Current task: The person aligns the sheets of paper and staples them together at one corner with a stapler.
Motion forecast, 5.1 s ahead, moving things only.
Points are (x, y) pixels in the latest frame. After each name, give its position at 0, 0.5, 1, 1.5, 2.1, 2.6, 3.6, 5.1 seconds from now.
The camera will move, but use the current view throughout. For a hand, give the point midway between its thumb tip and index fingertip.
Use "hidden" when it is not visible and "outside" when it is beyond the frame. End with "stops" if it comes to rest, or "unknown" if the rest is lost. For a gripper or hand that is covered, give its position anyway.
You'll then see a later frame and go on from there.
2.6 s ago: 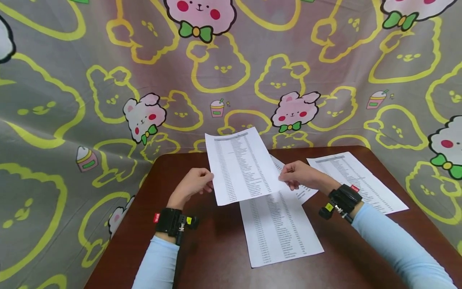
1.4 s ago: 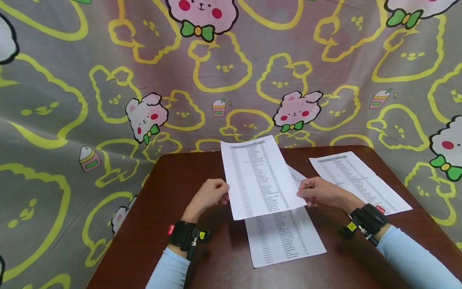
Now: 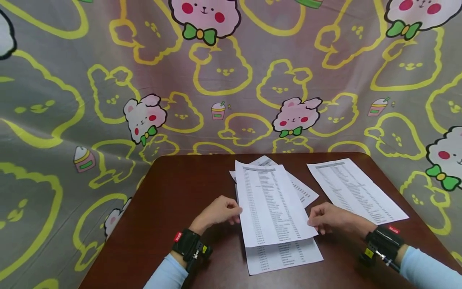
printed paper sheet: (272, 202) (274, 212) (276, 219) (276, 223) stops
left hand: (232, 210) (233, 219) (234, 226) (233, 230) (232, 232) (230, 223) (224, 189) (214, 173)
right hand: (296, 221) (298, 229) (300, 233) (299, 235) (300, 236) (296, 223) (284, 185) (276, 165)

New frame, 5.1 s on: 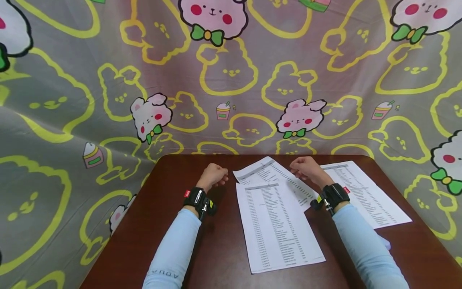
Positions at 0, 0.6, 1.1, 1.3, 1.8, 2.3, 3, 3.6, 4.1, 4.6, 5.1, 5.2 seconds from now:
printed paper sheet with wide gray header: (281, 180) (281, 180) (281, 180) (282, 179) (281, 180) (283, 178) (280, 166) (278, 147) (276, 136) (273, 134) (268, 142) (268, 147)
left hand: (218, 173) (221, 173) (226, 177) (226, 178) (227, 180) (231, 176) (234, 156) (232, 138) (228, 126) (223, 119) (217, 121) (216, 123)
right hand: (279, 165) (284, 171) (288, 176) (288, 177) (287, 179) (288, 177) (294, 168) (293, 153) (291, 145) (290, 142) (287, 150) (287, 153)

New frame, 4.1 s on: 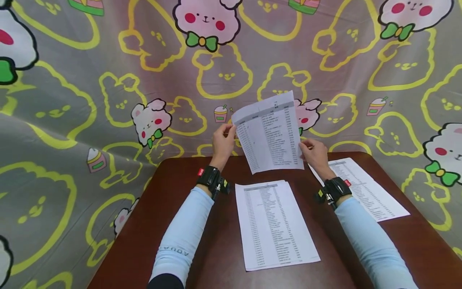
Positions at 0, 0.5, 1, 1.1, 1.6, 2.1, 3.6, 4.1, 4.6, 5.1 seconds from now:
printed paper sheet with wide gray header: (271, 135) (267, 133) (262, 141) (262, 145) (264, 163) (266, 174) (270, 207) (271, 210) (272, 214) (273, 219)
left hand: (225, 127) (219, 121) (214, 122) (213, 125) (213, 137) (215, 148) (222, 179) (222, 182) (224, 187) (226, 190)
right hand: (287, 144) (286, 141) (283, 149) (282, 152) (285, 167) (285, 178) (288, 206) (288, 210) (289, 214) (290, 219)

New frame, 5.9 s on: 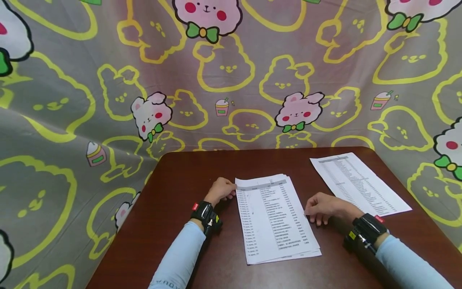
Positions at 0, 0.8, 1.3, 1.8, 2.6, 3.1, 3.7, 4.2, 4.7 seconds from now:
left hand: (226, 187) (228, 188) (227, 183) (227, 169) (237, 164) (254, 170) (276, 176) (285, 174) (290, 179)
right hand: (293, 213) (292, 215) (292, 209) (283, 185) (288, 170) (304, 169) (315, 172) (324, 171) (333, 174)

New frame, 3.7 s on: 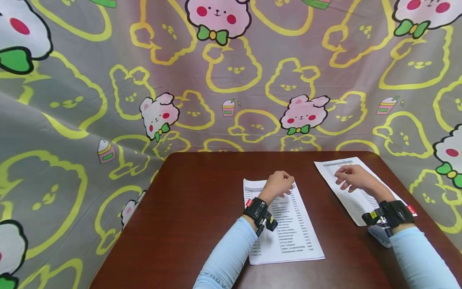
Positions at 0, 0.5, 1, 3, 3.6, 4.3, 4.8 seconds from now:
printed paper sheet: (362, 190) (362, 190) (362, 190) (362, 190) (362, 187) (353, 185) (351, 180)
left hand: (281, 178) (290, 176) (295, 180) (326, 206) (328, 208) (329, 211) (324, 209)
right hand: (320, 175) (328, 174) (337, 177) unknown

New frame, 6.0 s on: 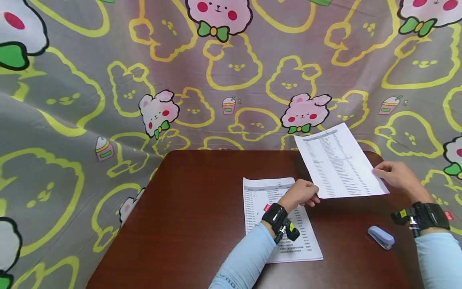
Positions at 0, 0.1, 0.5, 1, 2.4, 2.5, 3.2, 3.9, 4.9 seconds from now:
printed paper sheet: (339, 162) (335, 161) (328, 158) (320, 160) (291, 170) (290, 169) (283, 178) (279, 201) (282, 218)
left hand: (305, 191) (302, 191) (297, 188) (291, 185) (254, 194) (252, 195) (245, 204) (240, 235) (237, 244)
right hand: (358, 171) (355, 170) (347, 168) (338, 170) (307, 180) (306, 180) (299, 191) (298, 214) (299, 228)

